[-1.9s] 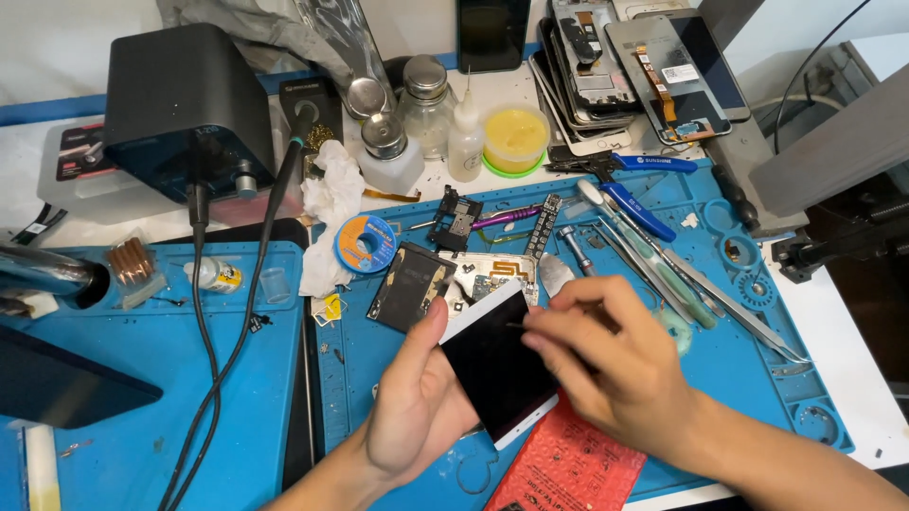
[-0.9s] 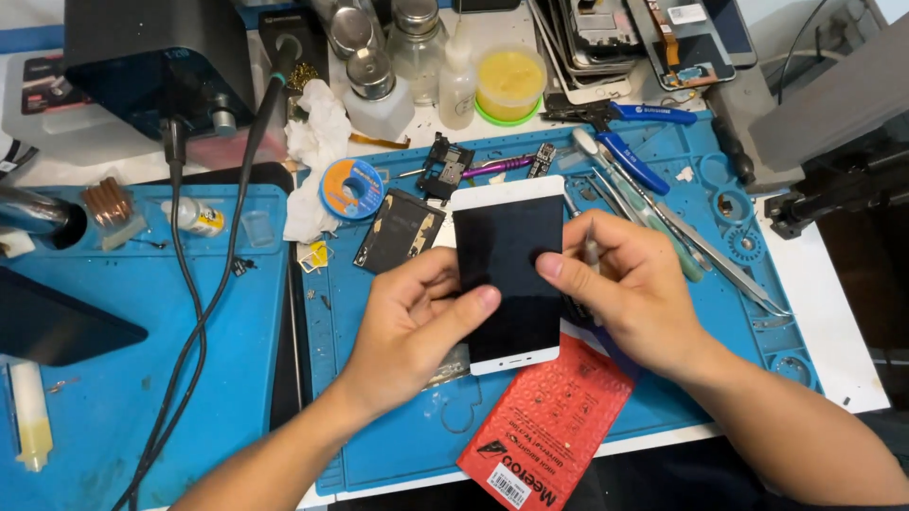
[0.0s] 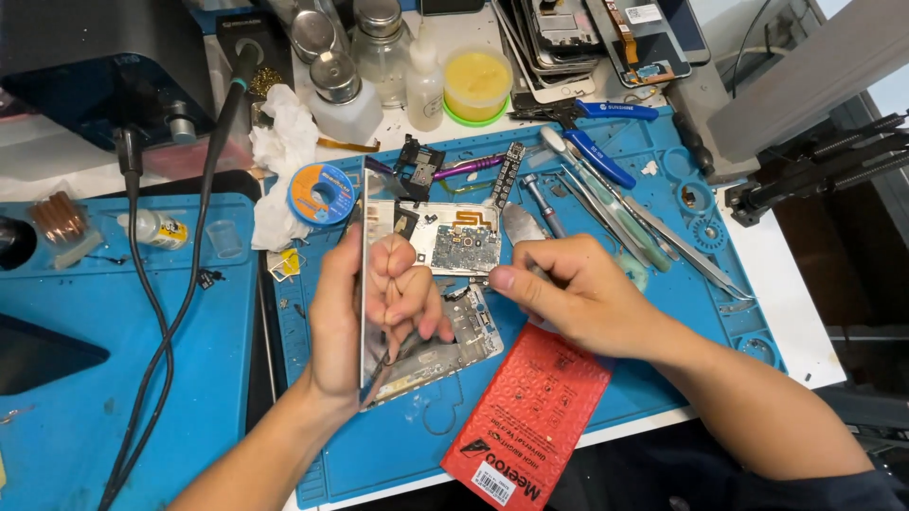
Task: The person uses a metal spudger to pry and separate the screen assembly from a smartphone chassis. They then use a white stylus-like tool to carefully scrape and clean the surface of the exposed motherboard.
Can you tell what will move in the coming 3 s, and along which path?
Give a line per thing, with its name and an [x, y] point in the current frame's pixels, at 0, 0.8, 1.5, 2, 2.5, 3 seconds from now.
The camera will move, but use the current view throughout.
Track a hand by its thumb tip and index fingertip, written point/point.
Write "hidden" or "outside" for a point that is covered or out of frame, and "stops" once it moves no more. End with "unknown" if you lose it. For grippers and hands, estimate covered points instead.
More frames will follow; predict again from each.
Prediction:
white-handled scraping tool: [541, 271] [597, 233] [562, 195] hidden hidden hidden
left hand: [356, 225]/[392, 278] [343, 271]/[394, 289] [333, 242]/[453, 257] [334, 237]/[448, 256] [334, 236]/[453, 247] [347, 244]/[453, 212]
right hand: [494, 275]/[542, 310] [523, 236]/[537, 218] [556, 207]/[538, 156] [540, 223]/[520, 176] [533, 235]/[522, 187] [537, 237]/[504, 220]

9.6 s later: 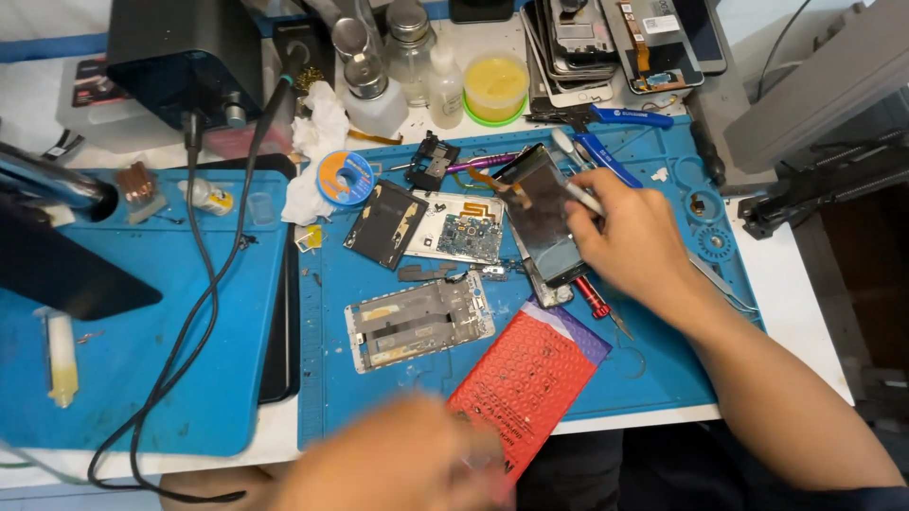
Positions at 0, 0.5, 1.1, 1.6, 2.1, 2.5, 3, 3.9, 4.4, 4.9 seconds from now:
white-handled scraping tool: [587, 200] [570, 179] [621, 242] [585, 303] [595, 297] [595, 287] [598, 284] [601, 273] [592, 258] [594, 262]
blue phone motherboard: [470, 237] [478, 243] [481, 255] [477, 254] [479, 262] [477, 264] stops
left hand: [483, 455]/[490, 442] [462, 258]/[468, 221] [488, 275]/[482, 250] [481, 266]/[478, 239] [483, 274]/[483, 248] stops
right hand: [575, 209]/[572, 188] [577, 204]/[565, 143] [556, 223]/[537, 198] [520, 280]/[514, 275] [514, 272]/[519, 266] [514, 274]/[523, 270] [517, 276]/[523, 272] [514, 278]/[527, 270] [515, 277]/[526, 262] [513, 277]/[527, 261]

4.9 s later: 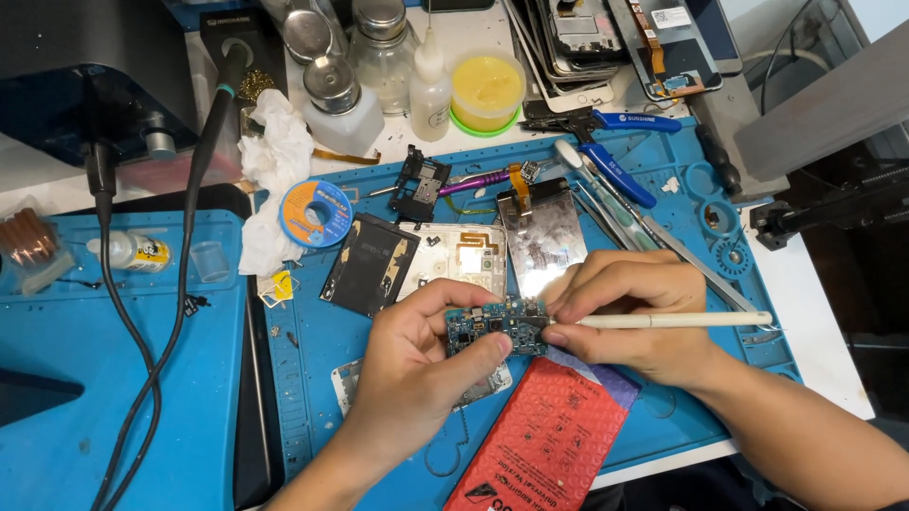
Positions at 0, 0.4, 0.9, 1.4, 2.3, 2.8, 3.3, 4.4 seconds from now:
white-handled scraping tool: [649, 321] [650, 326] [644, 320] [635, 300] [610, 282] [617, 285] [635, 296] [633, 292]
left hand: [508, 338]/[499, 303] [503, 335]/[497, 301] [503, 338]/[505, 307] [500, 336]/[503, 305] [497, 335]/[513, 311] [494, 330]/[510, 307] [496, 327]/[508, 290] [506, 340]/[524, 307]
right hand: [546, 340]/[563, 321] [547, 339]/[576, 325] [549, 343]/[571, 325] [552, 333]/[573, 309] [554, 328]/[564, 307] [551, 333]/[564, 309] [553, 347]/[559, 317] [568, 363]/[567, 334]

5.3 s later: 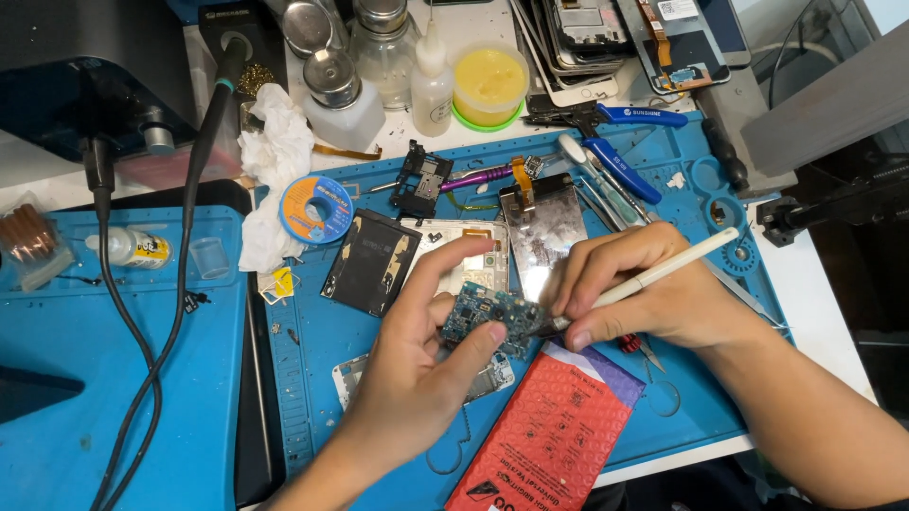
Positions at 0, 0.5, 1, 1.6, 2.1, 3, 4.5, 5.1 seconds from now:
white-handled scraping tool: [636, 284] [634, 278] [668, 259] [598, 353] [596, 349] [615, 316] [647, 362] [653, 365]
left hand: [500, 326]/[498, 252] [520, 340]/[531, 313] [491, 314]/[520, 300] [494, 314]/[484, 243] [496, 317]/[489, 248] [502, 322]/[496, 258] [490, 325]/[458, 306] [490, 324]/[462, 306]
right hand: [571, 351]/[575, 322] [565, 334]/[575, 304] [617, 280]/[581, 288] [536, 335]/[532, 327] [538, 321]/[553, 336] [531, 323]/[565, 290] [571, 349]/[558, 347] [570, 348]/[563, 357]

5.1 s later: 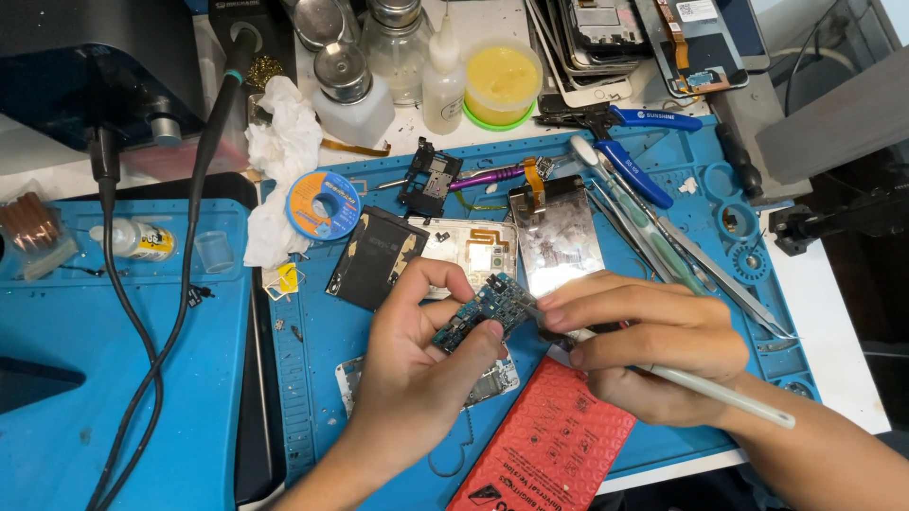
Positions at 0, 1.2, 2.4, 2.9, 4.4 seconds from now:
white-handled scraping tool: [668, 373] [667, 317] [667, 311] [658, 303] [659, 307]
blue phone motherboard: [483, 314] [485, 341] [486, 342] [491, 344] [484, 338]
left hand: [498, 326]/[470, 307] [519, 351]/[502, 311] [518, 353]/[513, 316] [526, 350]/[515, 318] [520, 345]/[508, 313]
right hand: [582, 354]/[573, 362] [599, 341]/[592, 355] [595, 344]/[605, 354] [593, 341]/[599, 341] [593, 343]/[592, 344]

